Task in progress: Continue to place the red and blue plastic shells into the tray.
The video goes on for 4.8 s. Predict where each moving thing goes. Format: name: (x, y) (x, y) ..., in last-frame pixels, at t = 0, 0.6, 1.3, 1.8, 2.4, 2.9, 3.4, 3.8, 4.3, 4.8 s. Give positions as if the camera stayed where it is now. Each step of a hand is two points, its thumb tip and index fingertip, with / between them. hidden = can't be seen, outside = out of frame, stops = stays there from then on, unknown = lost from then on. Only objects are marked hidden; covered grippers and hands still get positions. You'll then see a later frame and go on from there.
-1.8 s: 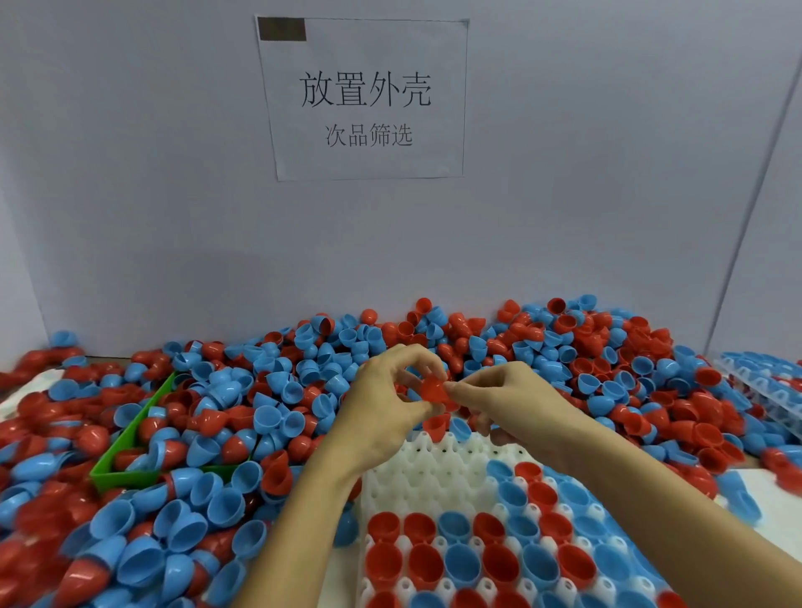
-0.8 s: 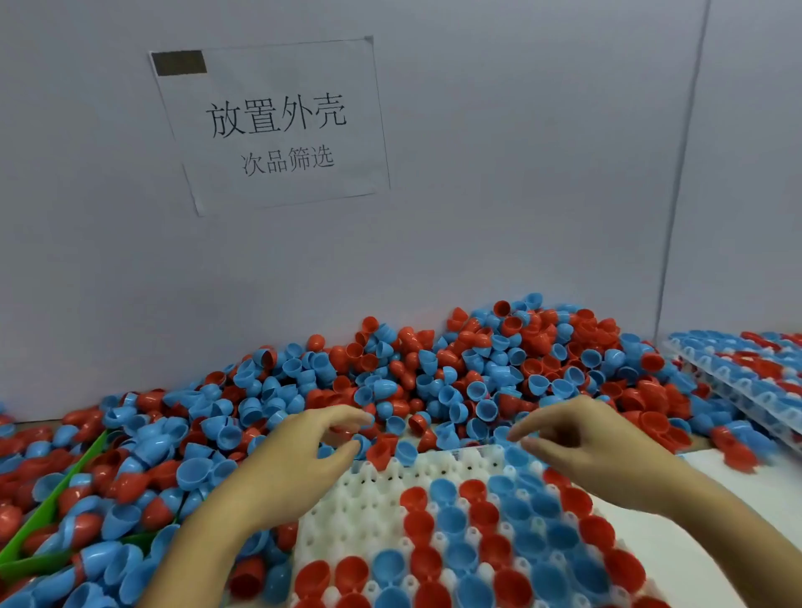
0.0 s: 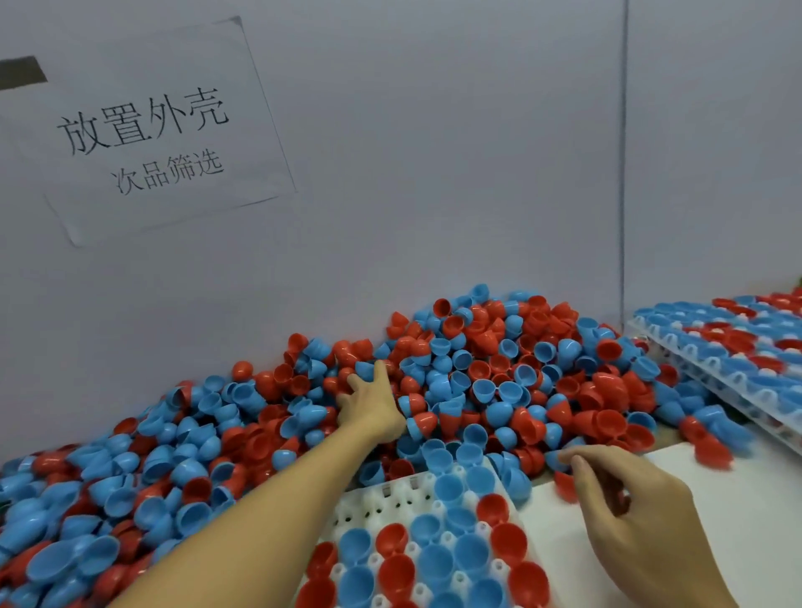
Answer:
handful of mostly blue shells: hidden (369, 379) (316, 401) (292, 414) (119, 522) (114, 567) (83, 567) (132, 541) (142, 529) (131, 556)
blue plastic shell: hidden hidden hidden hidden (162, 438) (165, 491) (185, 468) (275, 578) (271, 596) (271, 596)
red plastic shell: hidden hidden hidden hidden hidden hidden hidden hidden (162, 457) (202, 463)
left hand: (393, 422)/(380, 357) (409, 410)/(396, 380) (324, 373)/(326, 355) (303, 376)/(312, 359) (144, 454)/(161, 409) (179, 486)/(196, 456) (100, 460)/(191, 459) (156, 455)/(200, 435) (163, 458)/(199, 425) (162, 484)/(211, 425)
right hand: (572, 473)/(556, 467) (568, 474)/(549, 471) (565, 479)/(547, 472) (567, 486)/(546, 473) (361, 423)/(320, 426) unknown

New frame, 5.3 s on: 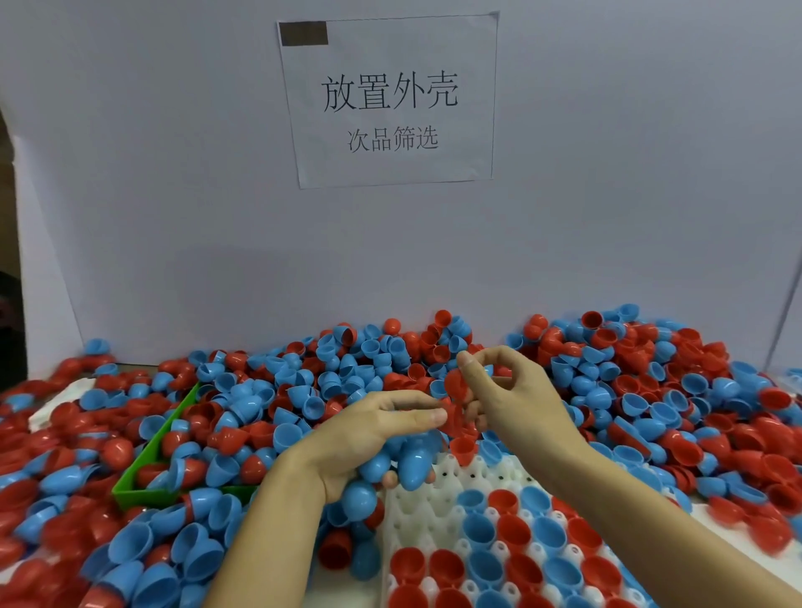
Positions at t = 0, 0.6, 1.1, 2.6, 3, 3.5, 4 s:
handful of mostly blue shells: (391, 466) (376, 437) (375, 420) (386, 445) (370, 444) (377, 448) (375, 453)
red plastic shell: (455, 397) (466, 438) (439, 516) stops
blue plastic shell: hidden hidden hidden (419, 403) (405, 395) (425, 395) (376, 345)
left hand: (453, 410)/(459, 405) (411, 383)/(419, 394) (393, 360)/(408, 366) (420, 385)/(428, 402) (396, 372)/(412, 378) (418, 378)/(424, 384) (399, 394)/(420, 402)
right hand: (460, 350)/(459, 364) (471, 425)/(459, 428) (455, 505)/(466, 514) (548, 248)/(544, 243) (404, 358)/(397, 377) (440, 372)/(432, 374) (371, 351)/(365, 331)

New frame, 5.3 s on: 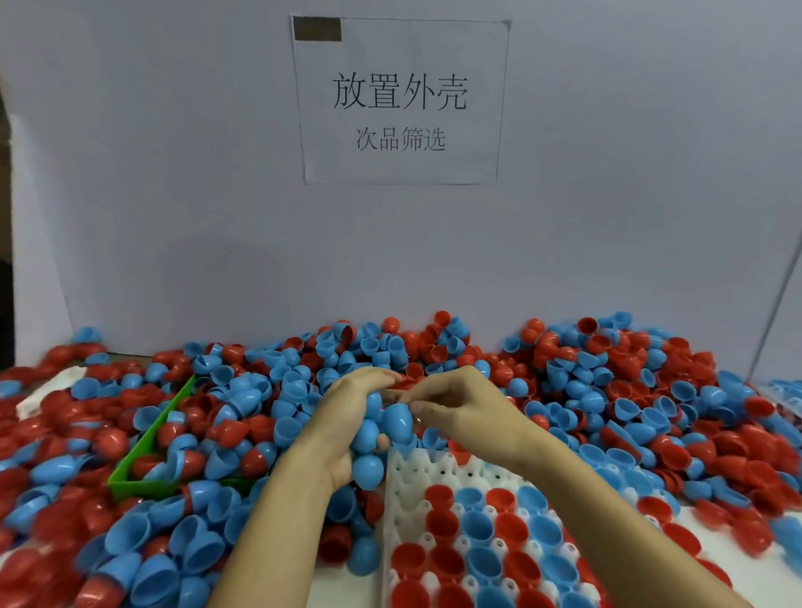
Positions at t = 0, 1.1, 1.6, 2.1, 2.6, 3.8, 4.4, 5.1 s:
handful of mostly blue shells: (372, 436) (370, 462) (367, 459) (361, 458) (345, 446) (380, 461) (313, 444) (312, 428)
blue plastic shell: (397, 421) (422, 369) (420, 369) (443, 373) (423, 474) (407, 510) stops
blue plastic shell: hidden hidden hidden (407, 389) (374, 371) (521, 385) (577, 472) (582, 470)
left hand: (402, 378)/(412, 386) (421, 366)/(437, 394) (423, 377)/(437, 395) (412, 375)/(423, 396) (378, 359)/(389, 379) (433, 364)/(449, 389) (332, 371)/(350, 367) (324, 364)/(296, 351)
right hand: (410, 404)/(391, 413) (424, 378)/(425, 388) (432, 385)/(421, 368) (449, 377)/(446, 376) (424, 466)/(417, 460) (528, 374)/(520, 367) (588, 461)/(579, 470) (582, 422)/(558, 412)

